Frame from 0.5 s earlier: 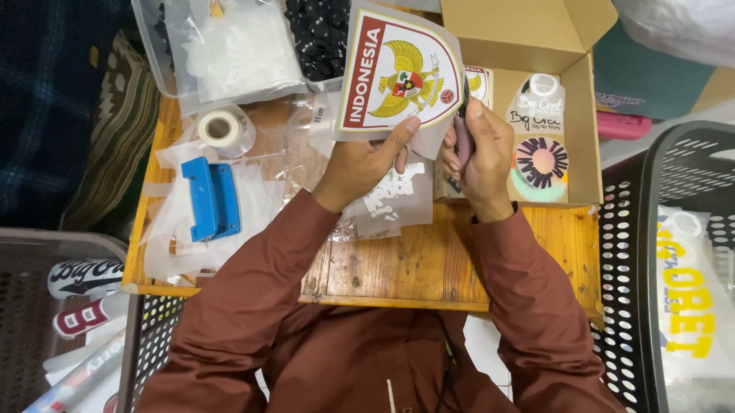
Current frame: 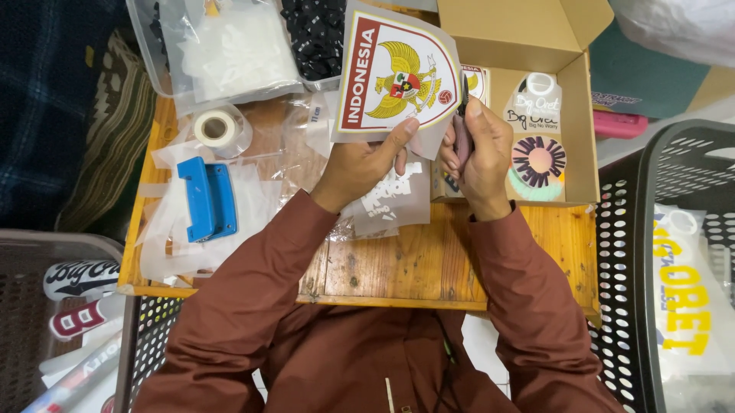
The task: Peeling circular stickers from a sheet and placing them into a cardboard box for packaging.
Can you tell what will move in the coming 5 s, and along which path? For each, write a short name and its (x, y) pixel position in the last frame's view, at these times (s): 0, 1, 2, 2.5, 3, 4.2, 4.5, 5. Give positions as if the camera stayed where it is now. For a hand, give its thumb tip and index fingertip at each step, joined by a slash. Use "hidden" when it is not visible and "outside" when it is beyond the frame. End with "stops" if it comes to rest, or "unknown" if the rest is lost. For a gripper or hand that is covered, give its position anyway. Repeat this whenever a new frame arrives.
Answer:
Indonesia crest sticker sheet: (399, 78) (398, 82) (394, 83) (400, 87) (397, 85) (399, 91) (400, 91) (402, 96)
left hand: (420, 120)/(421, 129) (415, 127)/(413, 146) (420, 130)/(412, 140) (420, 137)/(417, 136) (414, 135)/(412, 142) (420, 138)/(413, 160) (420, 139)/(412, 159) (420, 146)/(415, 156)
right hand: (474, 96)/(445, 135) (473, 103)/(443, 113) (472, 105)/(445, 112) (475, 106)/(447, 99) (473, 104)/(445, 102) (476, 107)/(452, 101) stops

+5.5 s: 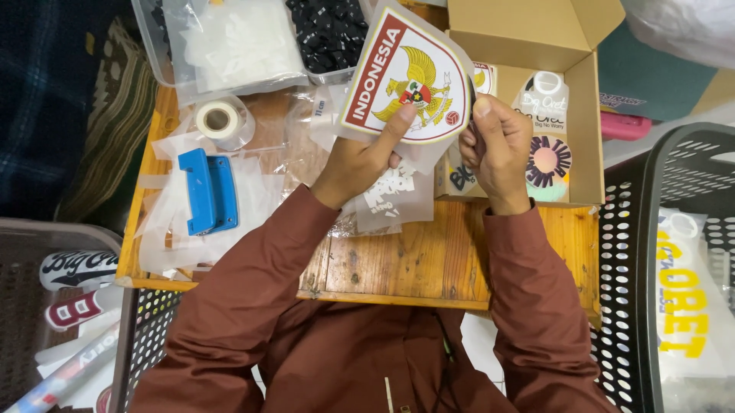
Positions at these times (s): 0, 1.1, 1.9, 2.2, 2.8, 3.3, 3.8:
Indonesia crest sticker sheet: (409, 83) (390, 71) (395, 74) (394, 74) (397, 77) (387, 68) (397, 72)
left hand: (425, 130)/(424, 129) (404, 101)/(390, 66) (404, 100)/(404, 83) (405, 96)/(406, 90) (408, 91)/(412, 103) (399, 80)/(404, 111) (406, 90)/(408, 84)
right hand: (483, 104)/(457, 100) (488, 99)/(454, 101) (484, 104)/(454, 114) stops

